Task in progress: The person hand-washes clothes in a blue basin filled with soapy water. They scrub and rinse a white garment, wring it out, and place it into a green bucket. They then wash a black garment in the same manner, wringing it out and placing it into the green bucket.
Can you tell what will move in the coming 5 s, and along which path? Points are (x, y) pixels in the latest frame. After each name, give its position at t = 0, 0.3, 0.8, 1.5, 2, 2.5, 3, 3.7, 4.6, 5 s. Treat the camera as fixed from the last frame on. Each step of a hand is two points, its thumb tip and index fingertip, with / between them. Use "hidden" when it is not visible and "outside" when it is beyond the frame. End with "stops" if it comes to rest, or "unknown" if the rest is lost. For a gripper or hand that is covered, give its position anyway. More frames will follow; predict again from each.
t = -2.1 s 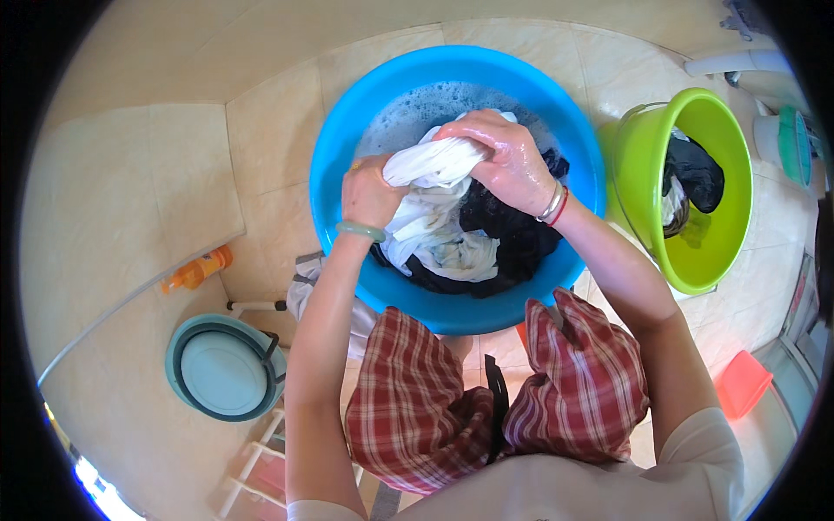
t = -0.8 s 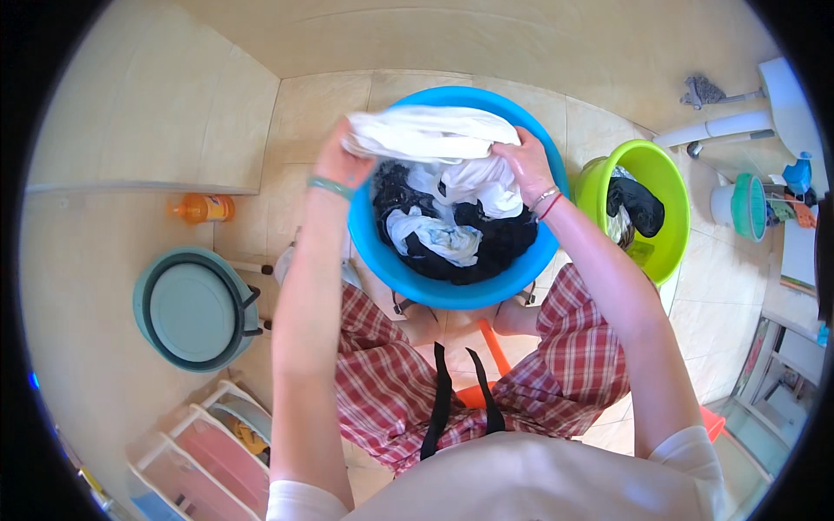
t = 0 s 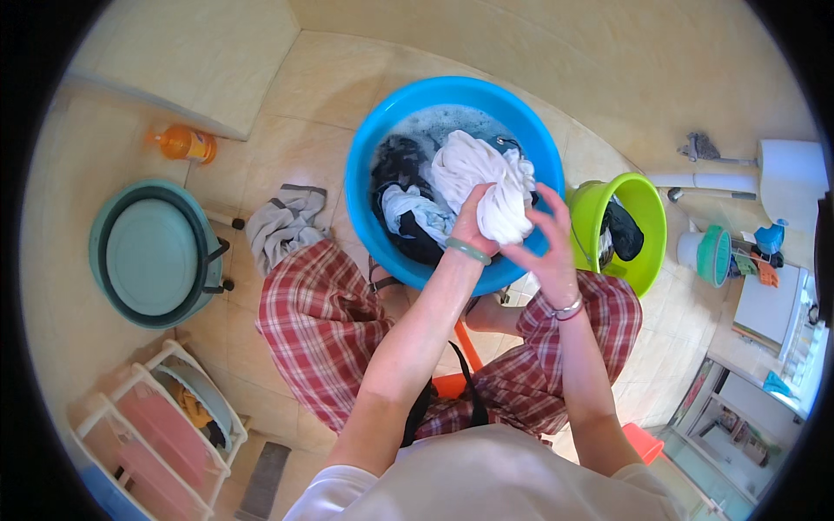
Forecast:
white garment: (485, 185) (524, 196) (521, 195) (496, 205) (500, 211) (522, 202) (501, 179) (507, 159) (543, 213) (520, 213)
left hand: (493, 180)/(518, 172) (512, 195)/(541, 187) (529, 207)/(537, 201) (510, 158)/(530, 175) (512, 169)/(542, 175) (511, 160)/(527, 146) (497, 148)/(522, 158) (498, 129)/(529, 136) (536, 186)/(552, 177) (524, 195)/(518, 173)
right hand: (508, 241)/(523, 213) (533, 193)/(496, 175) (519, 159)/(506, 141) (500, 153)/(493, 139) (560, 136)/(541, 160) (526, 146)/(511, 133) (555, 137)/(541, 131) (524, 184)/(529, 157) (551, 142)/(549, 117) (515, 141)/(524, 129)

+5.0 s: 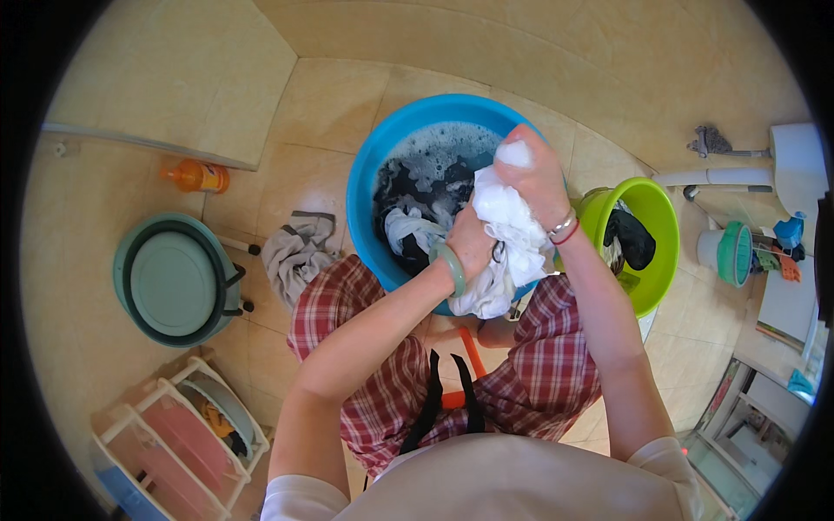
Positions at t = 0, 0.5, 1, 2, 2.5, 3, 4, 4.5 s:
white garment: (506, 234) (517, 223) (495, 221) (504, 241) (493, 248) (476, 185) (568, 145) (664, 232)
left hand: (509, 216)/(504, 193) (544, 253)/(494, 165) (512, 194)/(518, 190) (530, 248)/(502, 205) (515, 238)/(485, 197) (441, 136)/(459, 131) (527, 92)/(539, 95) (666, 205)/(661, 196)
right hand: (494, 163)/(502, 150) (515, 155)/(522, 131) (545, 137)/(513, 118) (477, 160)/(480, 186) (476, 157)/(476, 170) (507, 153)/(482, 144) (634, 133)/(603, 106) (690, 239)/(682, 225)

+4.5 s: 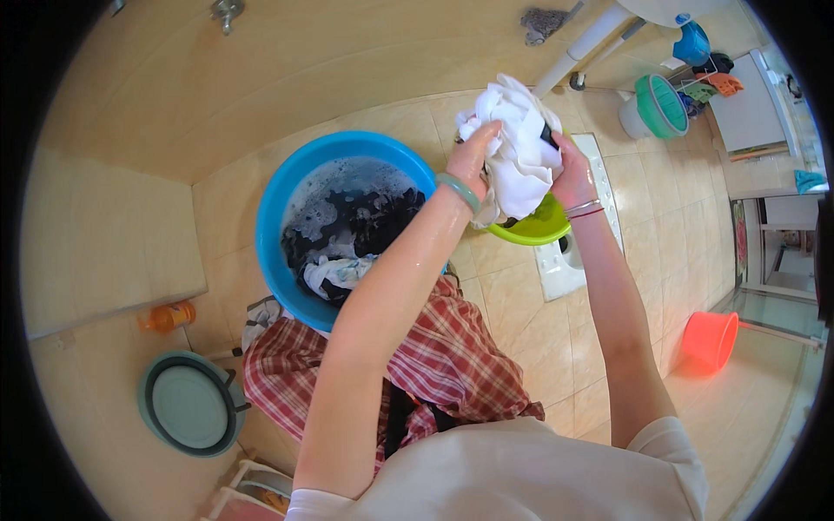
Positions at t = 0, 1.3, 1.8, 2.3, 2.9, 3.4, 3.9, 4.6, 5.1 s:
white garment: (513, 150) (486, 167) stops
black garment with blue trim: (297, 250) (297, 250) (297, 250) (297, 250) (297, 250) (297, 250) (307, 250) (268, 226) (324, 202)
black garment with white lettering: (388, 221) (388, 221) (388, 221) (396, 221) (392, 234) (390, 209) (372, 245) stops
pale blue-white garment: (338, 274) (338, 274) (338, 274) (338, 268) (342, 252) (329, 260) (314, 258) stops
left hand: (496, 124)/(495, 117) (452, 121)/(452, 118) (334, 159)/(334, 160) (359, 282)/(350, 262) (351, 268)/(348, 265) (333, 269)/(327, 269) (315, 247)/(304, 235) (221, 209)/(230, 199) (306, 221)/(284, 208)
right hand: (554, 135)/(540, 126) (454, 108)/(429, 117) (352, 145)/(344, 150) (365, 260)/(354, 234) (354, 211)/(360, 207) (392, 173)/(376, 180) (373, 278)/(370, 276) (308, 214)/(310, 202) (355, 191)/(359, 164)

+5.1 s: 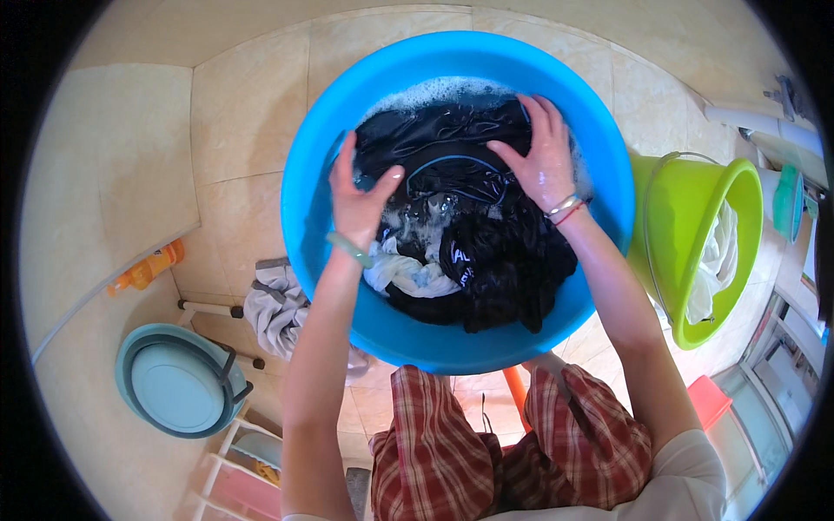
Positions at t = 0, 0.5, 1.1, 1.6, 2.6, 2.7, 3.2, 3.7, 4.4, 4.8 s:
black garment with blue trim: (440, 146) (424, 147) (430, 170) (430, 157) (415, 178) (417, 177) (432, 163) (389, 161) (407, 178) (423, 160)
left hand: (399, 171)/(356, 133) (399, 140)/(412, 125) (392, 163)/(424, 147) (398, 157)/(395, 153) (371, 138)/(432, 143) (370, 152)/(424, 152) (387, 158)/(400, 149) (378, 154)/(404, 143) (380, 174)/(409, 159) (367, 163)/(393, 148)
right hand: (497, 143)/(520, 104) (438, 150)/(449, 129) (362, 265)/(388, 257) (471, 119)/(481, 110) (367, 282)/(379, 272) (371, 263)/(390, 256) (471, 125)/(479, 118) (409, 193)/(410, 185) (372, 243)/(392, 239) (465, 129)/(475, 111)

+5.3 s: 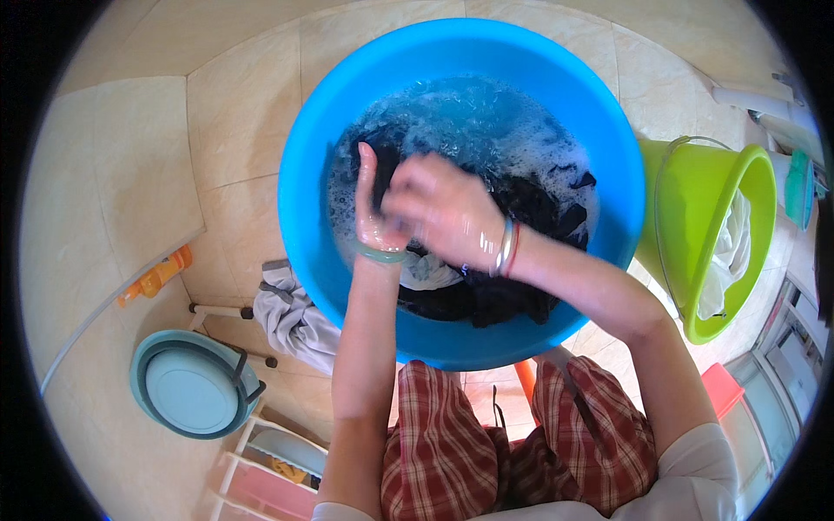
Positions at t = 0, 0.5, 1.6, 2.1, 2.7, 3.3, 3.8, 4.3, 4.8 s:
black garment with blue trim: (387, 163) (411, 179) (423, 137) (410, 189) (443, 206) (437, 151) (422, 190) (457, 211) (443, 160)
left hand: (367, 149)/(409, 134) (395, 176)/(423, 164) (423, 175)/(387, 131) (392, 162)/(420, 150) (402, 184)/(419, 169) (395, 157)/(387, 140) (406, 154)/(418, 126) (415, 177)/(434, 167) (394, 155)/(395, 141)
right hand: (407, 219)/(402, 208) (372, 285)/(380, 278) (467, 152)/(467, 112) (402, 307)/(388, 297) (449, 150)/(453, 156) (471, 138)/(473, 120) (379, 295)/(383, 285) (452, 145)/(461, 150) (490, 143)/(486, 132)

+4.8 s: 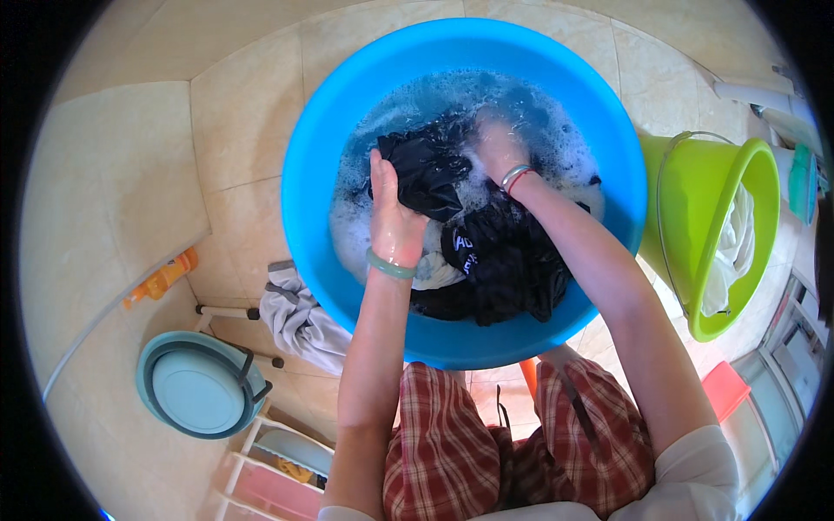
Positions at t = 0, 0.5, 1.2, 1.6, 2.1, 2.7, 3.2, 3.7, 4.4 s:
black garment with blue trim: (426, 167) (406, 198) (439, 189) (424, 172) (407, 210) (440, 215) (431, 162) (419, 155) (402, 197)
left hand: (375, 166)/(377, 151) (389, 168)/(419, 155) (386, 172)/(399, 159) (378, 165)/(379, 150) (374, 166)/(409, 151) (386, 188)/(401, 179) (342, 187)/(317, 163) (413, 174)/(387, 137) (368, 164)/(408, 164)
right hand: (472, 146)/(468, 135) (381, 316)/(388, 309) (456, 127)/(465, 134) (463, 146)/(467, 126) (371, 320)/(383, 306) (447, 155)/(451, 163) (523, 140)/(548, 104) (448, 142)/(457, 110) (365, 276)/(389, 273)

